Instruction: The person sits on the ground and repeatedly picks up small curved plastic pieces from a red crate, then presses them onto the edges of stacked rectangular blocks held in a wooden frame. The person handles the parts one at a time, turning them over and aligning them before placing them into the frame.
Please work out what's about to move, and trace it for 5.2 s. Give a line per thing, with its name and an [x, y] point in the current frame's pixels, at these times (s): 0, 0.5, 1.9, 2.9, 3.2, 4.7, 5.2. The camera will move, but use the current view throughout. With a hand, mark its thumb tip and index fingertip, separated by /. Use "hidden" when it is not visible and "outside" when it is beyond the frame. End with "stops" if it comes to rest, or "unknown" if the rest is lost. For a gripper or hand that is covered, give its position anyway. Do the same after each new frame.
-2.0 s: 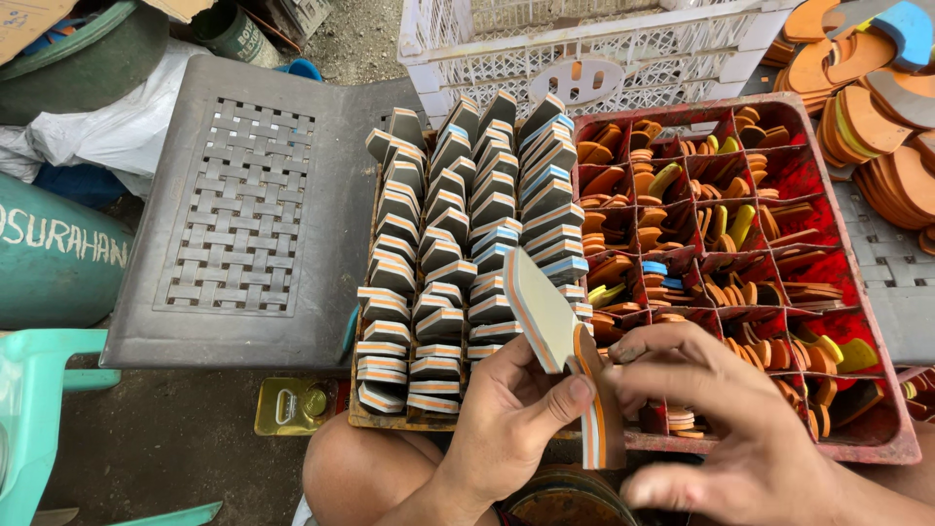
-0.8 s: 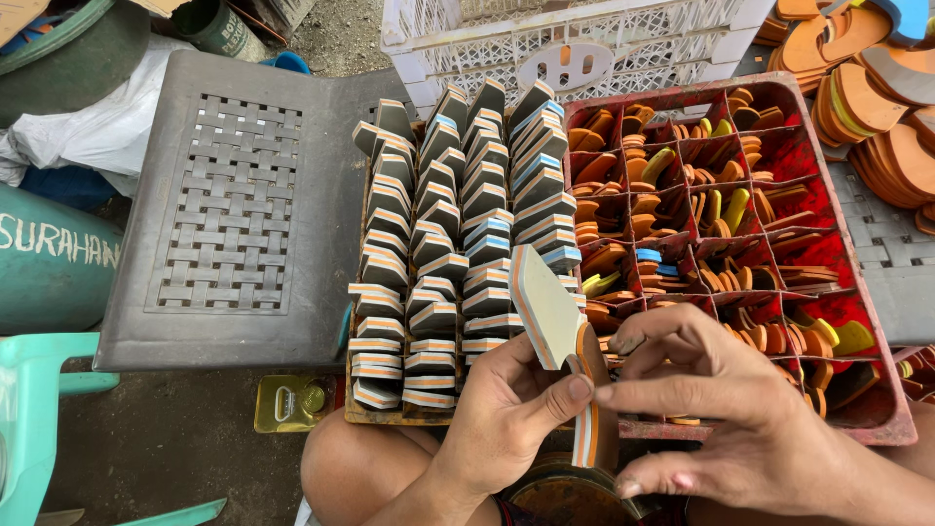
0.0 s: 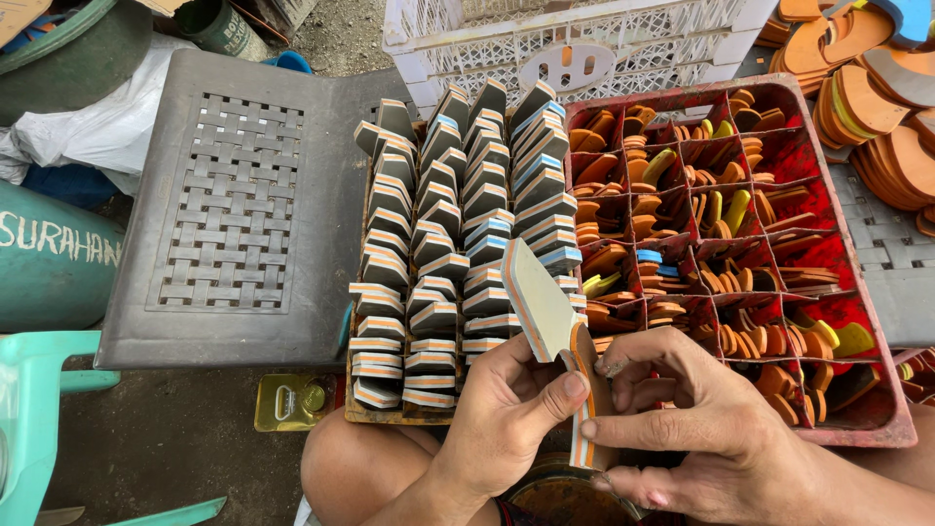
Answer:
grey striped knife-shaped foam block: [560, 343] [564, 342] [556, 356] [666, 301] [662, 308] [675, 293] [688, 303]
curved orange-brown foam piece: [596, 384] [599, 390] [589, 388] [632, 378] [628, 385] [640, 362] [646, 368]
left hand: [575, 379]/[588, 355] [581, 383]/[591, 347] [575, 390]/[581, 364] [645, 466]/[598, 350] [655, 444]/[614, 354] [610, 399]/[591, 385] [650, 477]/[569, 326]
right hand: [606, 485]/[589, 437] [612, 482]/[594, 434] [607, 493]/[586, 447] [676, 338]/[684, 329] [704, 368]/[681, 339] [673, 331]/[659, 286] [693, 351]/[666, 304]

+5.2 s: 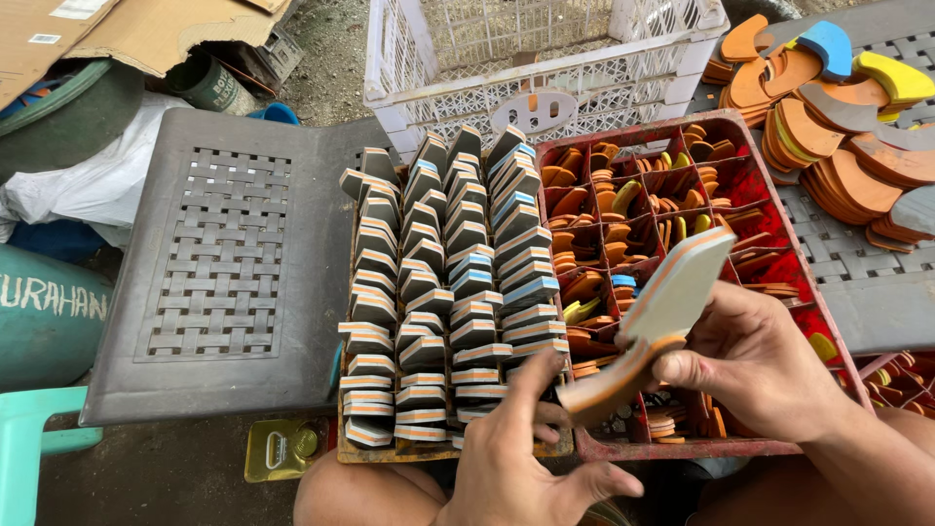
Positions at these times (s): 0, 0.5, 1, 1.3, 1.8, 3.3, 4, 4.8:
grey striped knife-shaped foam block: [657, 321] [624, 387] [654, 375] [641, 346] [472, 297] [578, 344] [594, 327] [596, 330]
curved orange-brown foam piece: [625, 386] hidden hidden hidden hidden [566, 392] [581, 383] [585, 383]
curved orange-brown foam piece: hidden hidden hidden hidden hidden [607, 411] [612, 385] [610, 381]
left hand: [632, 489]/[550, 351] [607, 440]/[578, 403] [585, 412]/[587, 374] [600, 407]/[593, 391] [485, 375]/[469, 319] [608, 448]/[559, 383] [607, 434]/[570, 390] [614, 437]/[576, 386]
right hand: [665, 367]/[639, 324] [625, 415]/[607, 349] [635, 402]/[599, 347] [611, 368]/[580, 339] [631, 408]/[626, 398] [628, 403]/[614, 376] [625, 411]/[610, 339] [623, 403]/[612, 334]

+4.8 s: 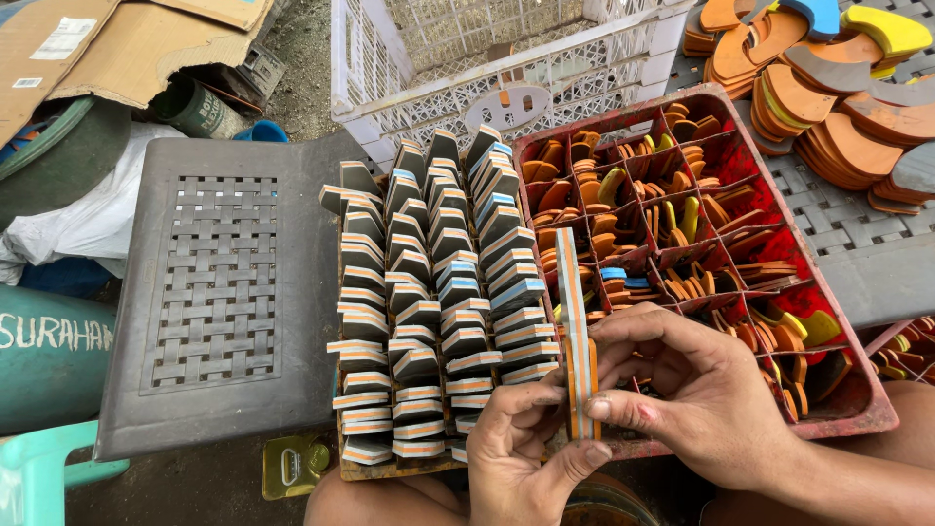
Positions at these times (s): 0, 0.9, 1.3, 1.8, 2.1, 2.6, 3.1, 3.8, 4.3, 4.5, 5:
grey striped knife-shaped foam block: [576, 336] [648, 340] [623, 347] [607, 349] [607, 350] [611, 346] [617, 359] [608, 349] [615, 353] [646, 357] [648, 343]
curved orange-brown foam piece: [568, 392] hidden hidden hidden hidden hidden hidden hidden hidden hidden [627, 412]
curved orange-brown foam piece: [593, 387] [616, 401] [608, 387] [598, 390] [598, 391] [597, 387] [598, 392] [592, 386] [593, 389] [614, 407] [593, 413]
left hand: [602, 445]/[562, 394] [598, 423]/[620, 390] [597, 402]/[631, 385] [601, 404]/[625, 391] [603, 410]/[626, 394] [599, 405]/[622, 389] [613, 424]/[632, 403] [608, 417]/[623, 394] [610, 416]/[622, 393] [605, 431]/[622, 394] [633, 451]/[606, 406]
right hand: [606, 411]/[592, 340] [678, 365]/[640, 261] [624, 362]/[594, 287] [604, 370]/[576, 301] [602, 367]/[574, 305] [605, 368]/[581, 309] [615, 378]/[581, 306] [595, 379]/[570, 342] [600, 380]/[586, 354] [620, 405]/[587, 357] [653, 386]/[619, 343]

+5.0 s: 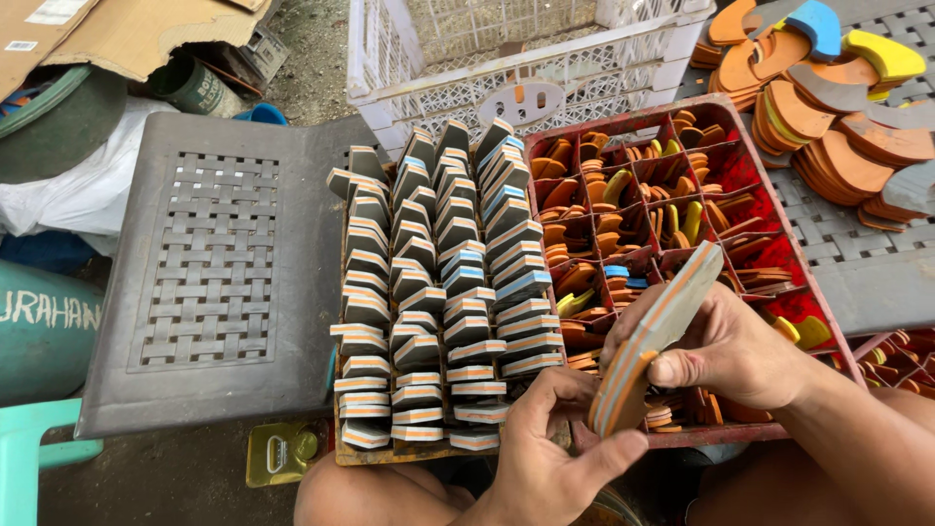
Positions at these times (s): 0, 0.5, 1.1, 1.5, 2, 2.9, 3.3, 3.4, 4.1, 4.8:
grey striped knife-shaped foam block: [654, 336] [627, 353] [605, 341] [598, 336] [624, 309] [681, 388] [702, 398] [711, 404] [768, 269] [745, 268]
curved orange-brown foam piece: [631, 402] [645, 409] hidden hidden hidden [700, 445] [732, 444] [736, 445] hidden hidden
curved orange-brown foam piece: [598, 402] [620, 411] [605, 399] [598, 392] [610, 376] [682, 444] [711, 448] [715, 449] [749, 326] [736, 324]
left hand: [637, 439]/[610, 396] [650, 477]/[640, 395] [642, 426]/[612, 359] [636, 432]/[600, 361] [604, 436]/[627, 375] [629, 334]/[716, 382] [709, 356]/[735, 408] [729, 360]/[737, 405] [673, 267]/[762, 293] [646, 246]/[756, 283]
right hand: [659, 377]/[624, 336] [663, 385]/[588, 305] [642, 388]/[630, 366] [639, 371]/[621, 357] [624, 349]/[614, 299] [737, 312]/[657, 363] [800, 353]/[704, 364] [801, 359]/[706, 361] [930, 159]/[738, 215] [816, 230]/[743, 209]

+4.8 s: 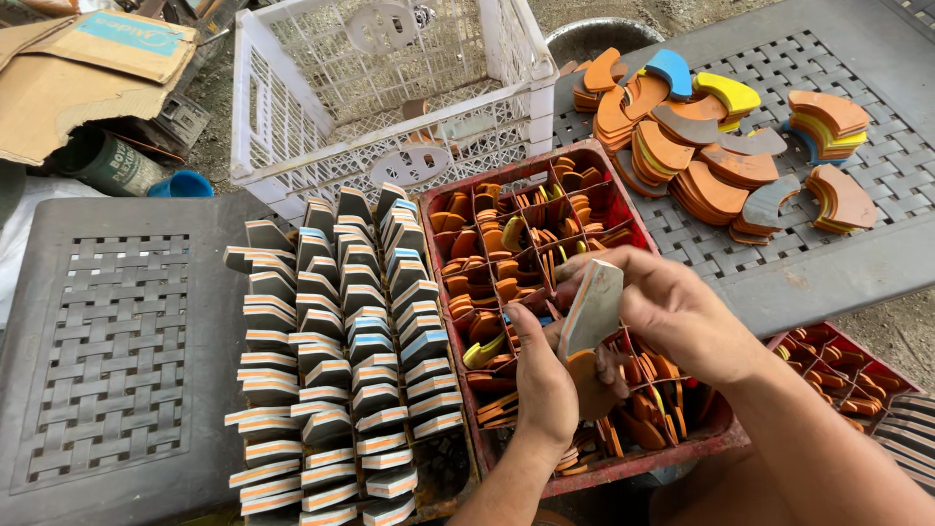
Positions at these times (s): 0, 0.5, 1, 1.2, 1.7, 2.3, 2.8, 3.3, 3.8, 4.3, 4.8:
grey striped knife-shaped foam block: [590, 329] [597, 342] [598, 319] [590, 336] [590, 375] [505, 29] hidden hidden hidden hidden hidden
curved orange-brown foam piece: hidden hidden hidden [594, 397] [604, 434] hidden hidden hidden hidden hidden hidden
curved orange-brown foam piece: [587, 384] [594, 389] [575, 361] [578, 388] [586, 433] [471, 57] hidden hidden hidden hidden hidden
left hand: [507, 311]/[615, 335] [529, 316]/[620, 365] [517, 316]/[593, 330] [576, 330]/[602, 377] [597, 360]/[621, 389] [337, 393]/[367, 407] [288, 446]/[308, 451] [336, 448]/[342, 462] [310, 438]/[296, 447] [330, 453]/[314, 456] [318, 455]/[303, 456]
right hand: [626, 299]/[579, 275] [654, 259]/[615, 321] [726, 220]/[626, 257] [672, 245]/[566, 294] [624, 335]/[570, 353] outside [528, 44]/[529, 33] [548, 359]/[535, 344] [516, 411]/[496, 396] outside/[395, 517] [452, 501]/[452, 465]

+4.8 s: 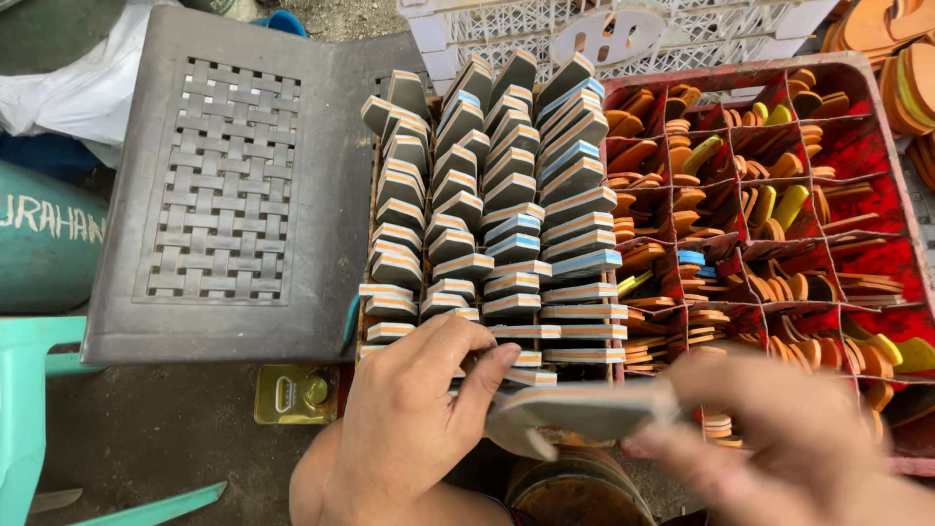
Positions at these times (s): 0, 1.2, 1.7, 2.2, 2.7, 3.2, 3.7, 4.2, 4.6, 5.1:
grey striped knife-shaped foam block: [573, 413] [597, 342] [604, 342] [613, 342] [618, 342] [619, 347] [624, 345] [631, 343] [610, 312] [760, 260]
curved reddish-orange foam piece: hidden hidden hidden hidden hidden hidden hidden hidden [775, 348] [833, 280]
left hand: [515, 346]/[488, 341] [548, 375]/[595, 387] [553, 375]/[599, 385] [564, 379]/[607, 383] [561, 379]/[609, 380] [558, 384]/[608, 390] [561, 385]/[609, 388] [567, 386]/[614, 391] [564, 349]/[614, 342] [802, 358]/[777, 300]
right hand: [660, 438]/[665, 400] [739, 435]/[724, 402] [741, 419]/[719, 385] [751, 447]/[727, 412] [740, 449]/[716, 420] [741, 440]/[724, 411] [740, 438]/[711, 401] [736, 419]/[722, 403] [814, 304]/[810, 290] [850, 308]/[839, 252]

